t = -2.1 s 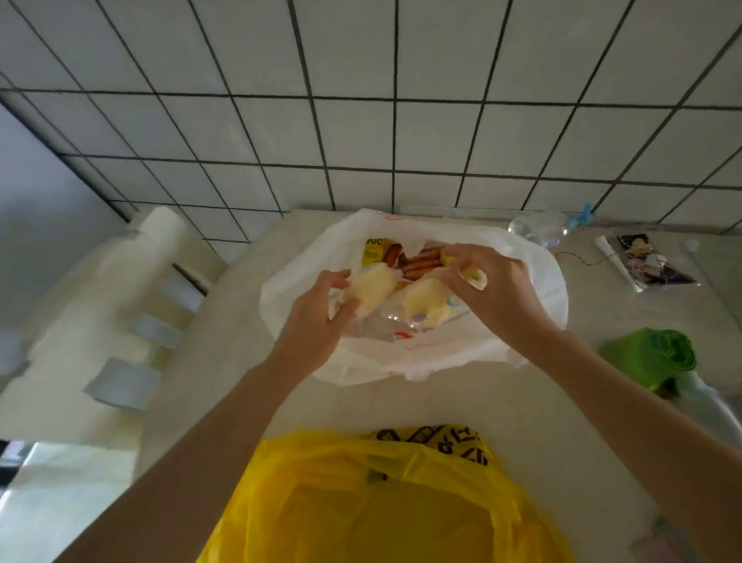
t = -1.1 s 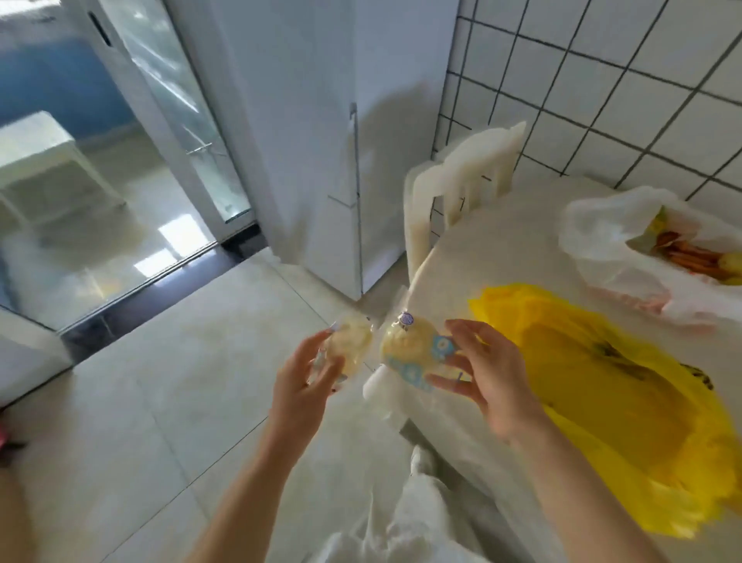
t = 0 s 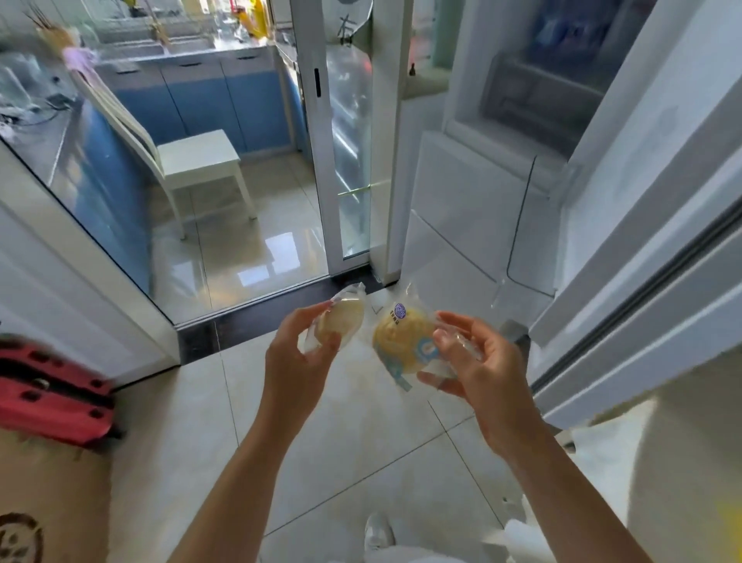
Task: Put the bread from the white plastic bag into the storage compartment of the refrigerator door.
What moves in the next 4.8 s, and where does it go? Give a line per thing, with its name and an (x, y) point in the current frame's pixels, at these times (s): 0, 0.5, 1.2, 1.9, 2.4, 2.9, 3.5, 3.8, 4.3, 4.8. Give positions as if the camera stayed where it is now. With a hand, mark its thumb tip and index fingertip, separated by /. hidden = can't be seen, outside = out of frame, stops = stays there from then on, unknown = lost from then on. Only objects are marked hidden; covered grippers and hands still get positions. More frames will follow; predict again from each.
pale wrapped bread bun: (341, 318) (366, 179) outside outside outside outside outside outside outside hidden
yellow wrapped bread bun with blue print: (406, 340) (414, 197) outside outside outside outside outside outside outside hidden
left hand: (338, 332)/(331, 306) (356, 190)/(358, 162) (471, 4)/outside outside outside outside outside outside (501, 198)/(515, 202) (461, 542)/(473, 556)
right hand: (439, 333)/(438, 317) (432, 182)/(435, 173) outside outside outside outside outside outside (487, 232)/(516, 230) outside

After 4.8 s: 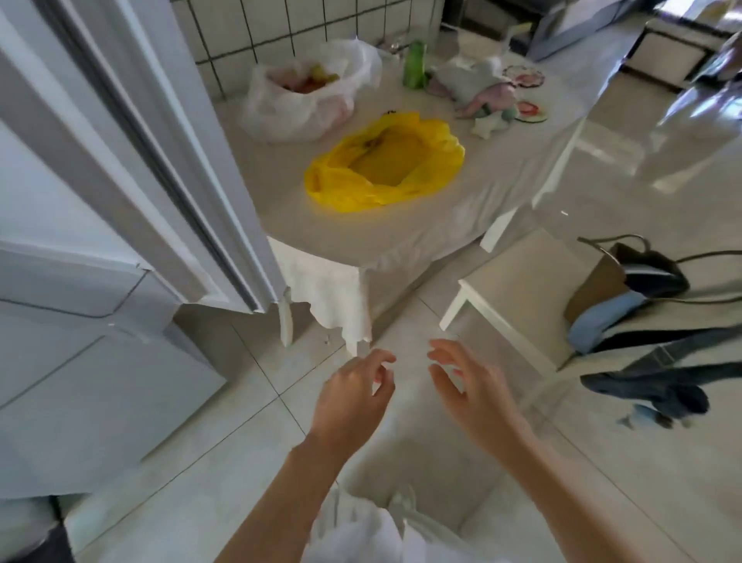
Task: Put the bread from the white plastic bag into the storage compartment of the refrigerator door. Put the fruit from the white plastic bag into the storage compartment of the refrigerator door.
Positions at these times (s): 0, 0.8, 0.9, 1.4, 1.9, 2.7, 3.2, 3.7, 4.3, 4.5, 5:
small yellow pear with stem: (318, 73) (318, 73) (318, 73) (318, 73) (318, 73) (323, 71) (316, 69) (316, 65) (351, 161) (374, 211) (434, 385)
round yellow pear: (332, 79) (332, 79) (332, 79) (332, 79) (332, 79) (334, 77) (332, 68) (342, 59) (371, 133) (390, 171) (431, 307)
left hand: (390, 367)/(396, 358) (382, 188)/(383, 185) (374, 173)/(376, 169) (353, 103)/(353, 101) (326, 66)/(327, 62) (324, 72)/(323, 59) (320, 71)/(316, 54) (330, 67)/(313, 50) (369, 157)/(344, 146) (391, 205)/(370, 193) (450, 357)/(432, 382)
right hand: (430, 370)/(427, 344) (430, 176)/(426, 168) (422, 159)/(419, 152) (393, 80)/(387, 77) (347, 34)/(343, 34) (335, 78)/(328, 61) (335, 72)/(326, 56) (345, 66)/(335, 47) (381, 142)/(360, 121) (401, 182)/(374, 159) (456, 319)/(411, 304)

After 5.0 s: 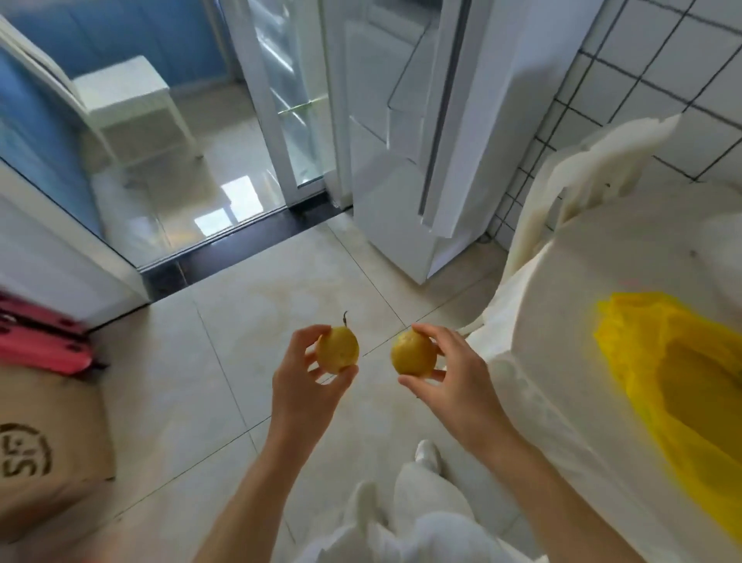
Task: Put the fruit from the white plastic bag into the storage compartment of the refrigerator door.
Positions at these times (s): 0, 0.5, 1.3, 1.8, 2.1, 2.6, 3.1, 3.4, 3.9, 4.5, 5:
small yellow pear with stem: (336, 349) (265, 208) (334, 31) outside outside (445, 38) (433, 45) (427, 23) (427, 23) hidden hidden
round yellow pear: (414, 353) (330, 203) (350, 33) (402, 17) (439, 17) (443, 58) (435, 53) (432, 52) (432, 52) hidden hidden
left hand: (360, 371)/(333, 333) (287, 226)/(256, 191) (341, 52)/(337, 16) (399, 8)/outside (435, 16)/outside (435, 45)/(461, 38) (440, 40)/(458, 38) (426, 2)/outside (359, 107)/(371, 107) (364, 290)/(371, 296) (477, 370)/(485, 377)
right hand: (397, 377)/(413, 323) (310, 225)/(326, 174) (330, 51)/(352, 6) (385, 31)/outside (423, 20)/outside (435, 55)/(453, 60) (430, 47)/(441, 59) (410, 24)/(435, 15) (348, 116)/(358, 111) (345, 330)/(366, 333) (470, 442)/(496, 452)

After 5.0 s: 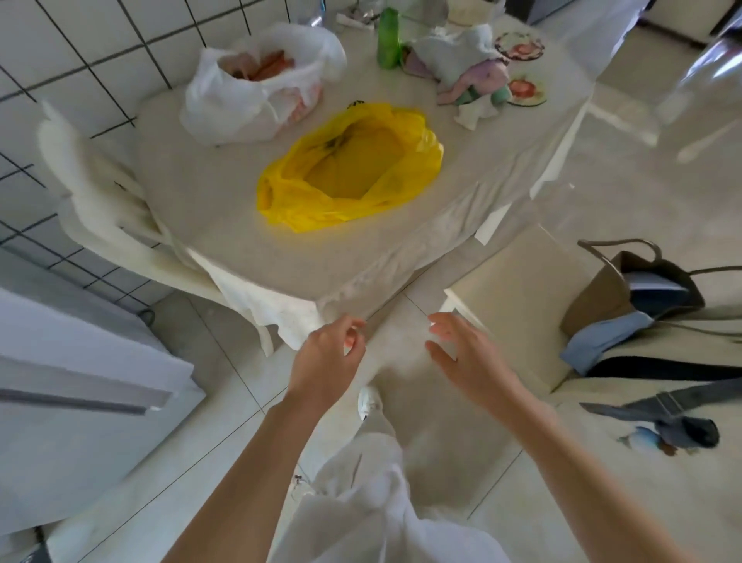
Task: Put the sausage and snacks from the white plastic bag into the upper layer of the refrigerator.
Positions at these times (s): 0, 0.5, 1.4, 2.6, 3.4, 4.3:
left hand: (359, 335)/(364, 327) (332, 195)/(334, 185) (287, 58)/(285, 51) (258, 73)/(237, 63) (269, 85)/(257, 69) (264, 80)/(257, 73)
right hand: (427, 344)/(429, 322) (392, 179)/(391, 166) (325, 41)/(317, 36) (281, 75)/(256, 61) (280, 80)/(256, 64) (281, 66)/(269, 53)

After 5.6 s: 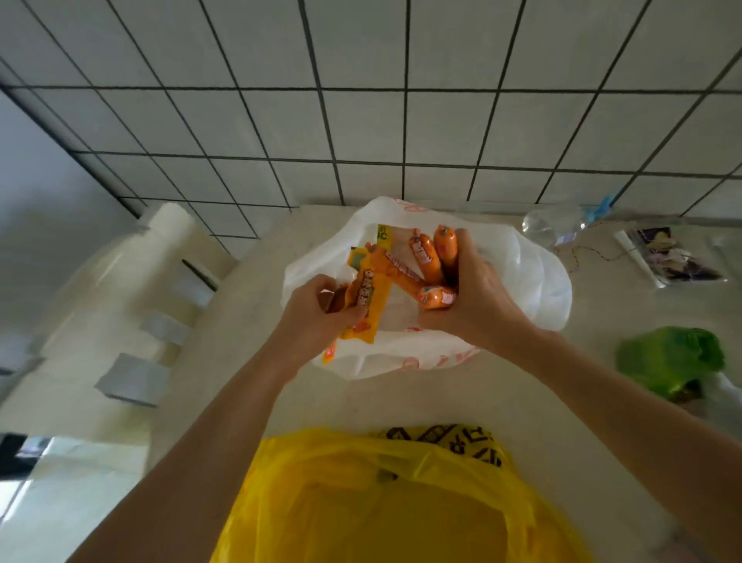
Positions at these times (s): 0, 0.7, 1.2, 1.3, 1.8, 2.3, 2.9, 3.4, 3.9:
bunch of orange sausages: (427, 268) outside outside hidden outside outside outside outside hidden
yellow-orange snack packets: (359, 302) outside hidden hidden hidden hidden outside outside hidden
left hand: (363, 312)/(346, 301) outside unknown
right hand: (419, 313)/(435, 255) outside unknown

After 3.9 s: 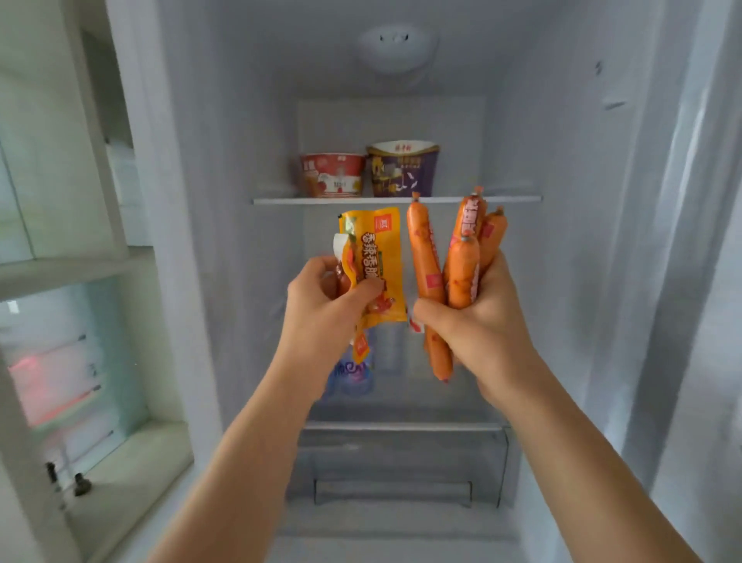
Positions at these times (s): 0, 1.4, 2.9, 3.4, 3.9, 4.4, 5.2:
bunch of orange sausages: (454, 267) (477, 192) (457, 191) (472, 188) (472, 188) hidden hidden
yellow-orange snack packets: (371, 269) (393, 184) (410, 178) (409, 185) (409, 200) hidden hidden
left hand: (378, 283)/(363, 274) (400, 135)/(382, 163) (419, 170)/(419, 181) (407, 194)/(416, 178) (519, 498)/(532, 450) unknown
right hand: (408, 305)/(439, 262) (458, 187)/(473, 188) (455, 158)/(466, 184) (474, 183)/(483, 164) (617, 517)/(619, 437) unknown

